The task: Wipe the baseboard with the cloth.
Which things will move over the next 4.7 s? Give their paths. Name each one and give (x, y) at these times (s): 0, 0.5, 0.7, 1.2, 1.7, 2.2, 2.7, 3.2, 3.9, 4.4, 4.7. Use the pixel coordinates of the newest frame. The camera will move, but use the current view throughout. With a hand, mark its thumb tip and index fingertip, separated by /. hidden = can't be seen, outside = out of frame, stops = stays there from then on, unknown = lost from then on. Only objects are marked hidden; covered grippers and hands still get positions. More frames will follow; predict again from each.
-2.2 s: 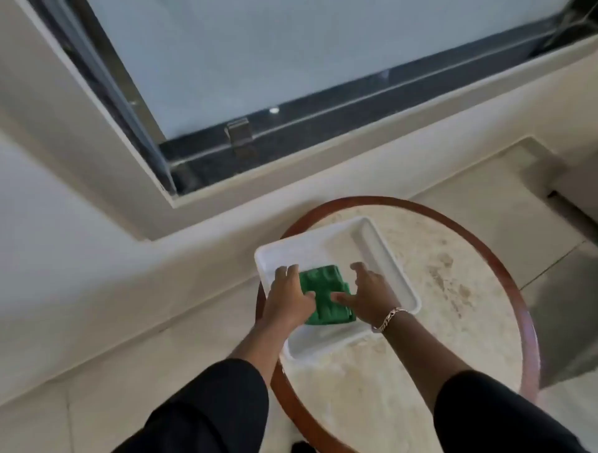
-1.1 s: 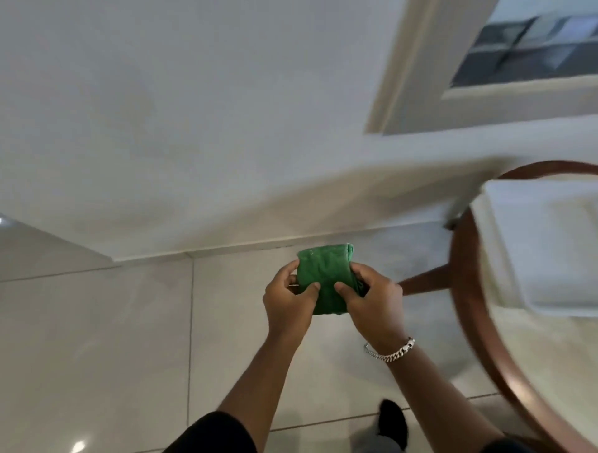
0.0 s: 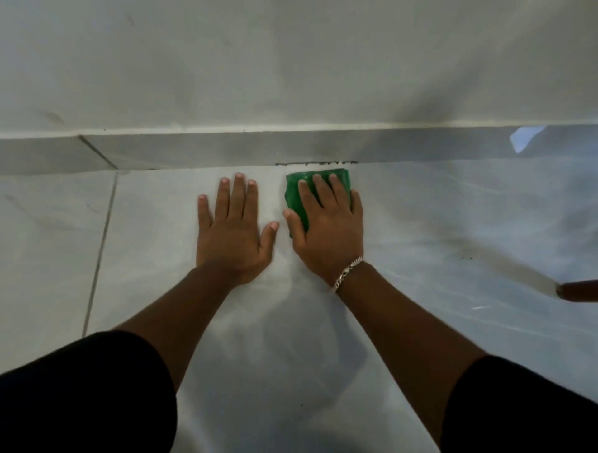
green cloth: (316, 196) (356, 190) (310, 188) (314, 187) (328, 187) (311, 187) (302, 187) (303, 187) (338, 189) (344, 187) (303, 185)
left hand: (273, 220)/(248, 179) (269, 219)/(242, 176) (270, 220)/(242, 177) (255, 223)/(227, 180) (249, 224)/(223, 181) (250, 225)/(224, 181) (250, 225)/(225, 181) (249, 225)/(225, 181) (244, 228)/(221, 183) stops
right hand: (292, 208)/(307, 185) (329, 185)/(346, 171) (282, 194)/(293, 172) (286, 198)/(293, 176) (301, 198)/(311, 177) (287, 201)/(293, 176) (283, 204)/(286, 179) (281, 197)/(286, 176) (321, 193)/(325, 175) (327, 189)/(327, 171) (286, 192)/(286, 176)

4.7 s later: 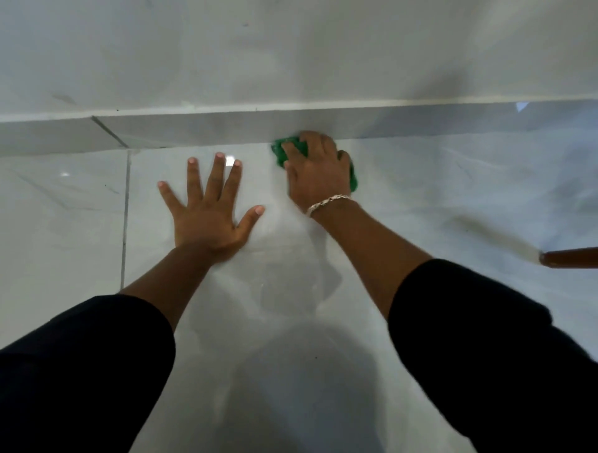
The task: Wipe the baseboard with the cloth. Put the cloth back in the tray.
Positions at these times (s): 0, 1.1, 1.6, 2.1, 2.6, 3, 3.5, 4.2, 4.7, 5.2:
green cloth: (313, 162) (317, 162) (348, 160) (368, 160) (367, 160) (344, 164) (241, 131) hidden hidden hidden
left hand: (258, 206)/(233, 161) (259, 206)/(232, 161) (259, 206)/(235, 163) (261, 209)/(236, 163) (262, 207)/(234, 161) (263, 201)/(232, 154) (189, 123)/(216, 135) unknown
right hand: (297, 169)/(296, 152) (298, 180)/(297, 157) (334, 178)/(325, 147) (351, 176)/(343, 148) (345, 169)/(344, 144) (330, 162)/(331, 137) (260, 129)/(283, 119) unknown

